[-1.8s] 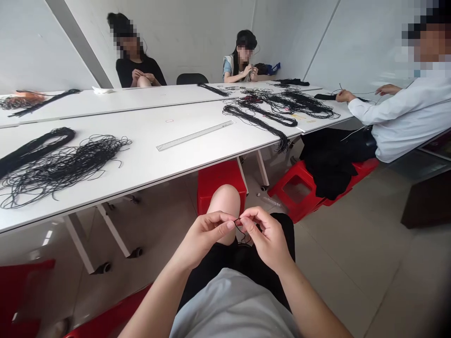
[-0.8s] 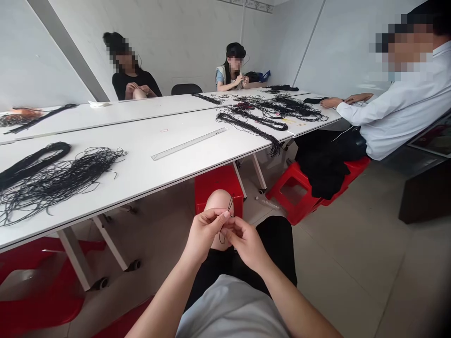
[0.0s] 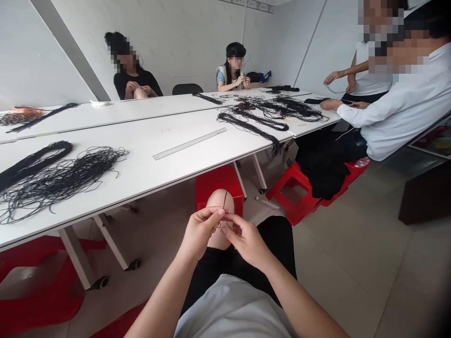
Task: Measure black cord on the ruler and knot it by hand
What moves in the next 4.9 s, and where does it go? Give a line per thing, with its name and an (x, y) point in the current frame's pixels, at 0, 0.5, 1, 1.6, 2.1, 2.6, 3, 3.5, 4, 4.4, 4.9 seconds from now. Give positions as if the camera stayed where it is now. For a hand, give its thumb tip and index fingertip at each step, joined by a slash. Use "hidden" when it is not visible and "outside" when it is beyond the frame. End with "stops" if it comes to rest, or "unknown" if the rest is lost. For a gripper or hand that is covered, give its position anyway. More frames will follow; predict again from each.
thin black cord: (225, 214) (234, 220) (230, 218) (239, 227) (231, 218) (228, 214) (217, 216) (233, 222) (235, 224) (226, 220) (231, 217)
left hand: (224, 211)/(227, 210) (231, 224)/(236, 226) (227, 216)/(229, 218) (237, 234)/(244, 240) (228, 216)/(231, 217) (222, 213)/(225, 215) (209, 209)/(213, 211) (232, 228)/(235, 231) (233, 224)/(235, 227) (224, 216)/(228, 221) (235, 221)/(241, 227)
right hand: (224, 228)/(219, 220) (242, 215)/(239, 221) (238, 222)/(236, 219) (236, 211)/(234, 218) (237, 218)/(232, 219) (234, 217)/(232, 221) (234, 235)/(230, 240) (237, 202)/(230, 207) (253, 190)/(245, 189) (226, 227)/(223, 232) (236, 209)/(225, 209)

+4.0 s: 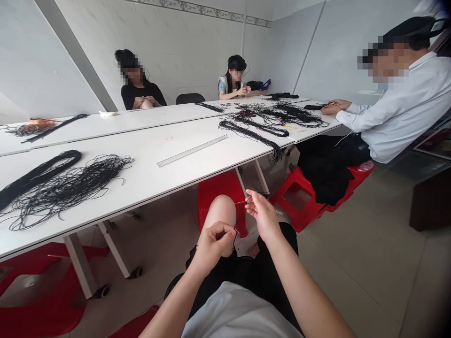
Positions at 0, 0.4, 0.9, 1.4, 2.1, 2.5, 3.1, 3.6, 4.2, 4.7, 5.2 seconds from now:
thin black cord: (237, 230) (228, 226) (233, 223) (229, 224) (227, 222) (226, 224) (226, 221) (224, 225) (210, 225) (206, 227) (212, 225)
left hand: (235, 230)/(237, 233) (226, 222)/(230, 226) (237, 227)/(243, 233) (231, 226)/(233, 220) (227, 224)/(231, 225) (227, 225)/(231, 227) (225, 223)/(227, 225) (224, 226)/(224, 229) (210, 227)/(211, 231) (207, 231)/(208, 234) (210, 227)/(213, 229)
right hand: (254, 195)/(247, 194) (228, 233)/(225, 238) (238, 214)/(227, 214) (232, 214)/(230, 219) (229, 216)/(225, 218) (227, 212)/(227, 214) (226, 215)/(226, 217) (227, 216)/(227, 219) (212, 221)/(211, 225) (207, 223)/(212, 227) (218, 219)/(212, 215)

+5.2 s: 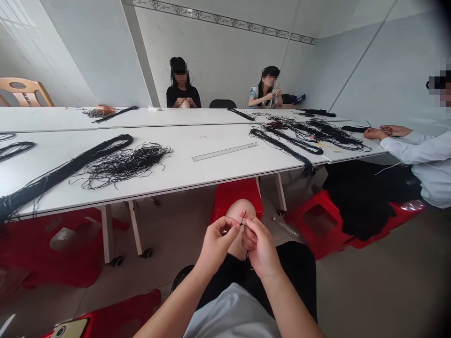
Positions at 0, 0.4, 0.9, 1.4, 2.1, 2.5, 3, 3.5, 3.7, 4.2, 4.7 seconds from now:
thin black cord: (241, 223) (245, 224) (244, 224) (247, 222) (245, 228) (250, 231) (252, 235) (250, 234) (251, 236) (254, 234) (255, 238)
left hand: (240, 225)/(241, 228) (247, 230)/(248, 229) (245, 228)/(245, 230) (249, 229)/(252, 226) (249, 234)/(247, 242) (249, 230)/(254, 239) (250, 231)/(250, 241) (249, 232)/(246, 239) (248, 231)/(244, 238) (249, 228)/(252, 237) (256, 237)/(259, 239)
right hand: (248, 219)/(241, 215) (249, 223)/(244, 214) (247, 229)/(243, 217) (250, 221)/(246, 224) (247, 224)/(243, 228) (258, 219)/(254, 222) (256, 220)/(248, 221) (257, 232)/(254, 239) (258, 236)/(255, 243) (268, 228)/(265, 234) (267, 227)/(250, 233)

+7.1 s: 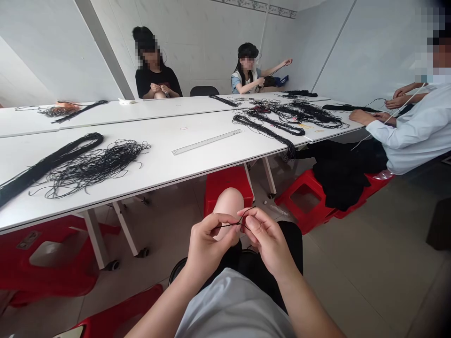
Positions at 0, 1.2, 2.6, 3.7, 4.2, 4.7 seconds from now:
thin black cord: (240, 223) (241, 223) (233, 220) (237, 218) (238, 209) (242, 218)
left hand: (238, 228)/(237, 224) (242, 228)/(245, 228) (234, 216)/(232, 217) (247, 232)/(244, 241) (243, 220)/(253, 225) (242, 220)/(249, 226)
right hand: (248, 216)/(239, 219) (245, 226)/(239, 206) (237, 228)/(232, 233) (236, 220)/(235, 225) (245, 205)/(242, 209) (252, 216)/(244, 216)

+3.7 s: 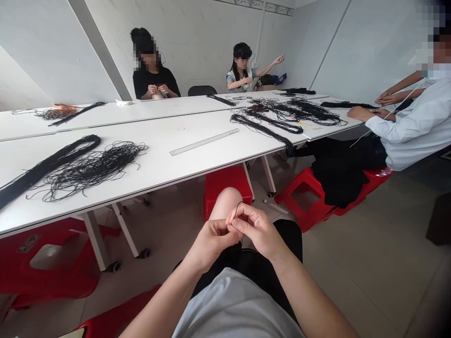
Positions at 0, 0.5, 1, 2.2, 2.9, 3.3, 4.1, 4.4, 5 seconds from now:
thin black cord: (234, 218) (235, 209) (239, 218) (247, 229) (241, 222) (234, 209) (255, 213) (240, 219) (234, 224)
left hand: (244, 232)/(241, 240) (240, 220)/(250, 225) (239, 220)/(246, 226) (242, 225)/(250, 232) (241, 223)/(242, 229) (226, 213)/(224, 219) (230, 222)/(231, 222) (230, 220)/(230, 222) (232, 224)/(231, 226)
right hand: (233, 220)/(232, 225) (242, 204)/(240, 209) (250, 216)/(242, 216) (251, 216)/(245, 219) (242, 212)/(240, 215) (246, 199)/(247, 204) (288, 193)/(285, 193) (272, 202)/(275, 187) (244, 228)/(237, 225)

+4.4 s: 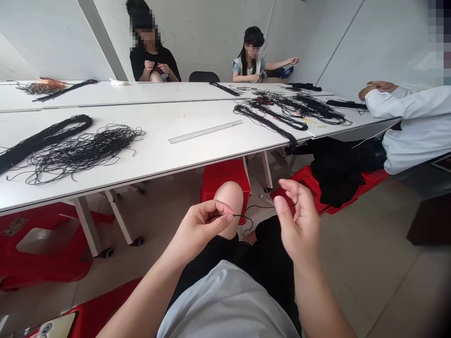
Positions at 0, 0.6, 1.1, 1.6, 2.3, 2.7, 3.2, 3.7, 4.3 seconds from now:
left hand: (233, 215)/(232, 218) (236, 219)/(234, 222) (236, 221)/(233, 225) (235, 219)/(232, 224) (235, 221)/(239, 217) (234, 224)/(239, 221) (236, 225)/(239, 224) (240, 224)/(243, 214) (234, 214)/(244, 227)
right hand: (278, 199)/(282, 184) (247, 224)/(241, 221) (249, 221)/(242, 222) (246, 218)/(240, 220) (247, 221)/(244, 221) (249, 223)/(246, 225) (249, 224)/(247, 231) (252, 220)/(245, 217) (253, 218)/(245, 215)

